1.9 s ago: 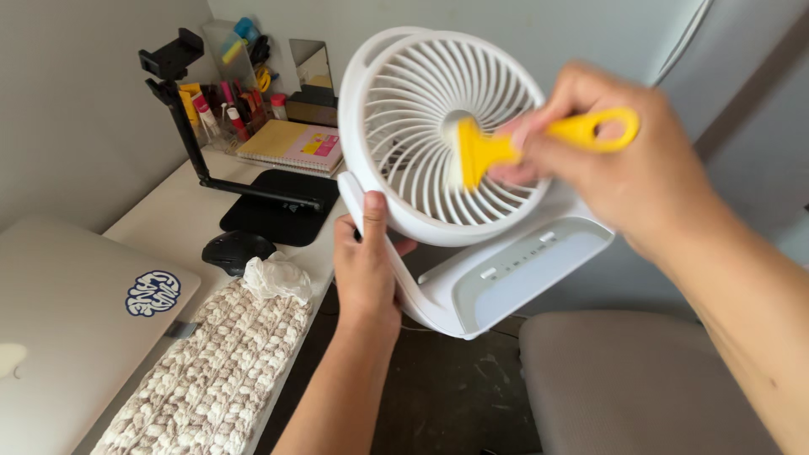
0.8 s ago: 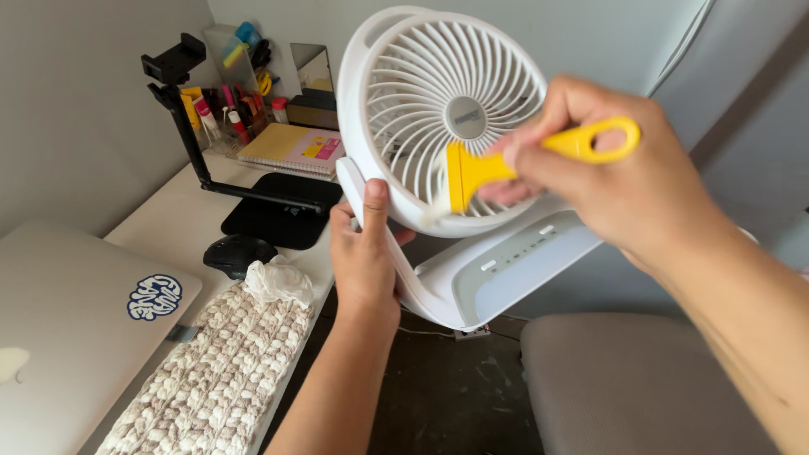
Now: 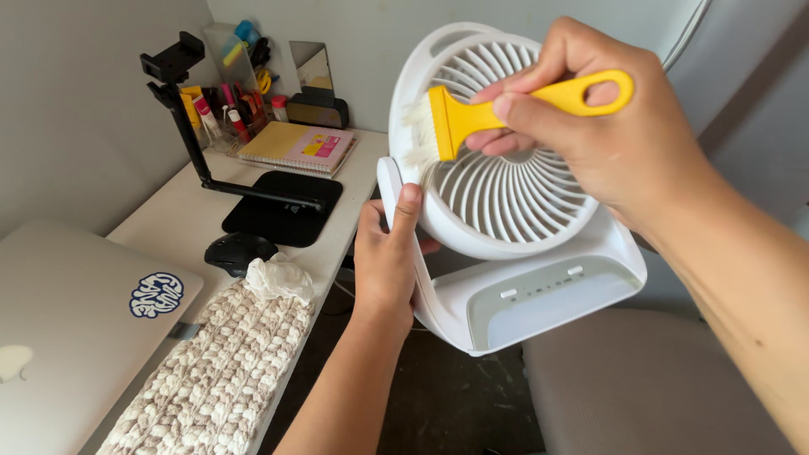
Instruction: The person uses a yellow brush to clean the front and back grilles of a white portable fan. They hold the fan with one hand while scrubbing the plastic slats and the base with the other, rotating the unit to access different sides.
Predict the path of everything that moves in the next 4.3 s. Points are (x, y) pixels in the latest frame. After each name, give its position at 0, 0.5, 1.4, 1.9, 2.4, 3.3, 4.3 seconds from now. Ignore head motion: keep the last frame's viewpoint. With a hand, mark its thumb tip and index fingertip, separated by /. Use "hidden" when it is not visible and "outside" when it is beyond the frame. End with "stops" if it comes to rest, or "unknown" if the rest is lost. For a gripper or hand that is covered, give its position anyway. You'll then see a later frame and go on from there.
white portable fan: (506, 187) (495, 183) (496, 199) (491, 202) (492, 222) (483, 233) (465, 238)
yellow brush: (512, 111) (507, 164) (492, 168) (574, 124) (506, 139) (520, 124) (525, 127)
left hand: (410, 186)/(412, 204) (402, 184)/(404, 202) (415, 201)/(406, 223) (411, 200)/(401, 224) (407, 215)/(404, 236) (395, 225)/(394, 248) (367, 235)/(378, 249)
right hand: (510, 98)/(531, 101) (505, 155)/(520, 157) (479, 172)/(496, 161) (568, 113)/(581, 121) (486, 142)/(506, 139) (502, 115)/(539, 125) (506, 97)/(555, 124)

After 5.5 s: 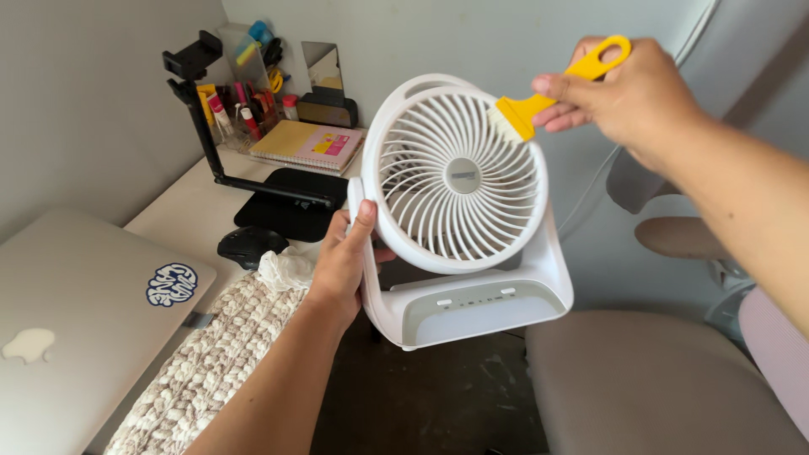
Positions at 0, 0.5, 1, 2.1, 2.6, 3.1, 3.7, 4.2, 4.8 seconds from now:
white portable fan: (460, 212) (446, 212) (456, 205) (452, 195) (475, 192) (470, 178) (476, 182) (474, 186) (459, 200)
yellow brush: (555, 92) (567, 90) (551, 142) (594, 168) (550, 149) (518, 179) (499, 170) (498, 139) (550, 182)
left hand: (368, 202)/(376, 209) (357, 209)/(365, 225) (364, 199)/(374, 214) (368, 193)/(373, 210) (385, 188)/(389, 205) (379, 177)/(383, 195) (386, 178)/(389, 196) (388, 179)/(388, 196) (458, 205)/(405, 219)
right hand: (539, 81)/(569, 93) (558, 74)/(582, 93) (535, 125)/(559, 142) (585, 149)/(603, 164) (537, 131)/(561, 150) (491, 165)/(536, 188) (465, 166)/(510, 181) (477, 126)/(504, 139) (510, 128)/(503, 140)

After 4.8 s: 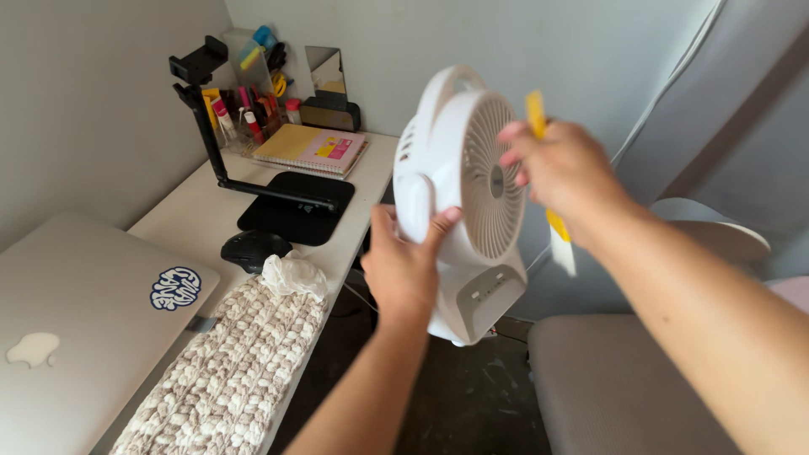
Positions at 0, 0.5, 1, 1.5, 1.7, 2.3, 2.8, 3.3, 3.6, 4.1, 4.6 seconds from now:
white portable fan: (461, 205) (458, 210) (490, 229) (465, 236) (485, 240) (480, 257) (471, 235) (459, 263) (450, 266) (451, 270) (453, 261)
yellow brush: (550, 187) (497, 177) (565, 212) (586, 203) (609, 202) (595, 224) (587, 200) (596, 140) (549, 119) (509, 138) (509, 129)
left hand: (460, 209)/(407, 224) (481, 260)/(445, 250) (412, 200)/(384, 196) (333, 153)/(388, 170) (352, 140)/(407, 165) (402, 160)/(405, 199) (435, 131)/(424, 129) (427, 179)/(412, 200) (407, 194)/(396, 218) (413, 201)/(406, 211) (415, 191)/(406, 202)
right hand: (511, 134)/(504, 146) (433, 230)/(507, 194) (499, 216)/(510, 173) (540, 204)/(513, 161) (577, 204)/(542, 161) (544, 227)/(530, 185) (539, 200)/(524, 160) (580, 91)/(556, 101) (573, 66)/(549, 109) (514, 102)/(501, 132) (512, 109)/(506, 121)

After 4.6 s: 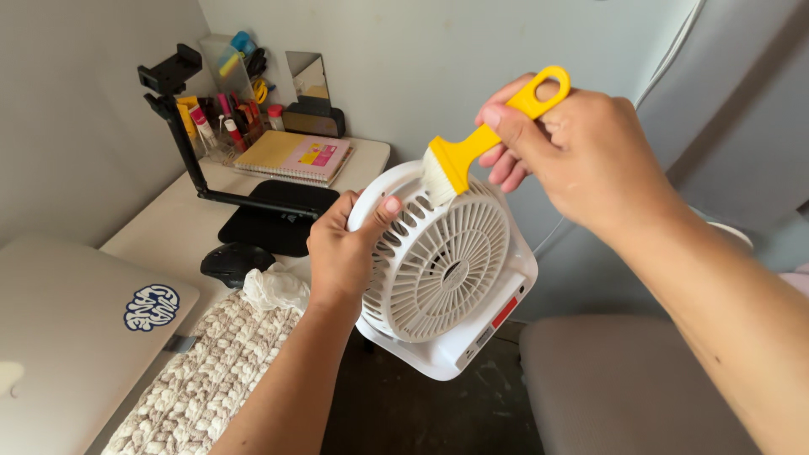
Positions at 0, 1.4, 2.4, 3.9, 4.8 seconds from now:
white portable fan: (441, 268) (443, 265) (436, 268) (435, 249) (435, 247)
yellow brush: (490, 134) (511, 126) (521, 123) (558, 109) (576, 76)
left hand: (399, 198)/(391, 208) (402, 199)/(393, 207) (388, 198)/(380, 215) (362, 177)/(356, 200) (319, 183)/(331, 186)
right hand: (492, 114)/(488, 125) (507, 92)/(502, 119) (526, 85)/(517, 114) (564, 83)/(552, 99) (593, 49)/(588, 55)

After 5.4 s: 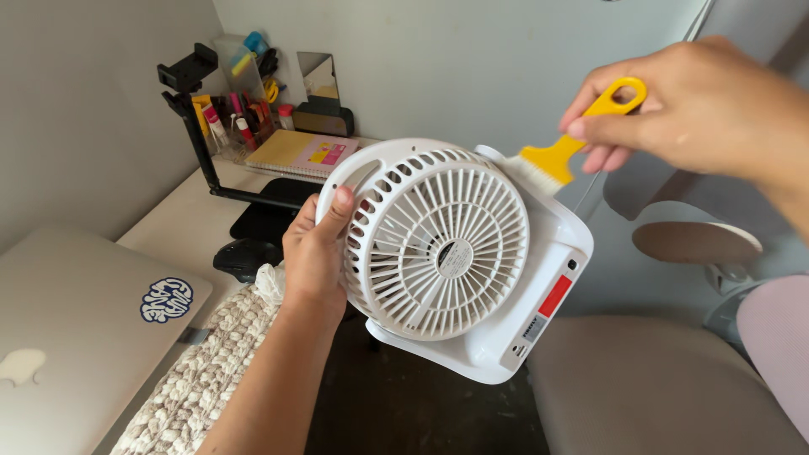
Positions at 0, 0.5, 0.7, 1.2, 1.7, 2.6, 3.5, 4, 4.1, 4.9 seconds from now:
white portable fan: (453, 257) (452, 253) (454, 252) (452, 251) (435, 258) (435, 249) (443, 246) stops
yellow brush: (576, 138) (567, 126) (553, 119) (566, 133) (567, 171) (565, 116) (589, 132) (581, 148) (580, 150) (607, 142)
left hand: (341, 189)/(352, 194) (337, 186)/(350, 189) (338, 185)/(351, 190) (335, 186)/(348, 189) (324, 200)/(336, 205) (292, 209)/(322, 195) stops
right hand: (582, 127)/(577, 131) (567, 118)/(564, 117) (561, 111)/(550, 113) (563, 127)/(561, 131) (574, 160)/(560, 160) (579, 96)/(567, 98) (610, 102)/(599, 115) (603, 126)/(591, 133) (605, 128)/(595, 138) (635, 109)/(617, 126)

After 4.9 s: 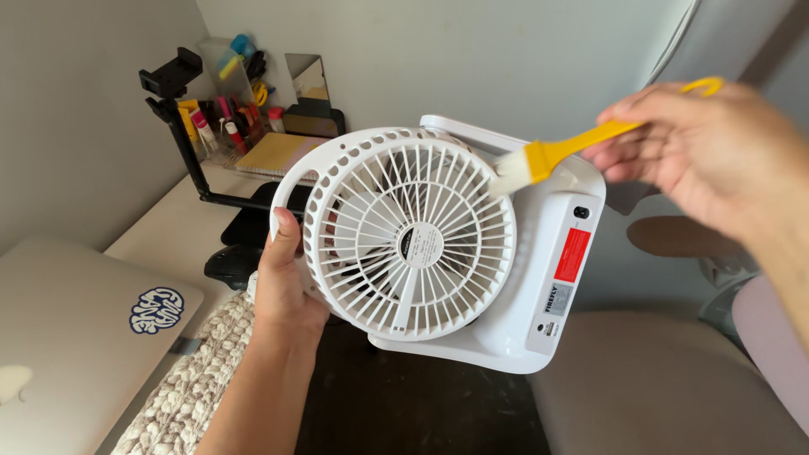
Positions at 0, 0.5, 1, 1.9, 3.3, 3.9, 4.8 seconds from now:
white portable fan: (439, 244) (425, 222) (445, 242) (484, 268) (450, 226) (448, 219) (449, 216)
yellow brush: (597, 135) (678, 212) (601, 308) (574, 174) (517, 149) (534, 146) (551, 114)
left hand: (277, 208)/(312, 191) (268, 220)/(312, 207) (298, 257)/(349, 237) (425, 268)/(417, 226) (470, 248)/(388, 201) (472, 241)/(392, 197) (468, 240)/(391, 197)
right hand: (623, 101)/(606, 119) (635, 147)/(624, 145) (541, 231)/(534, 226) (540, 202)/(549, 152) (513, 130)/(504, 136) (549, 114)/(542, 121) (564, 82)/(560, 92)

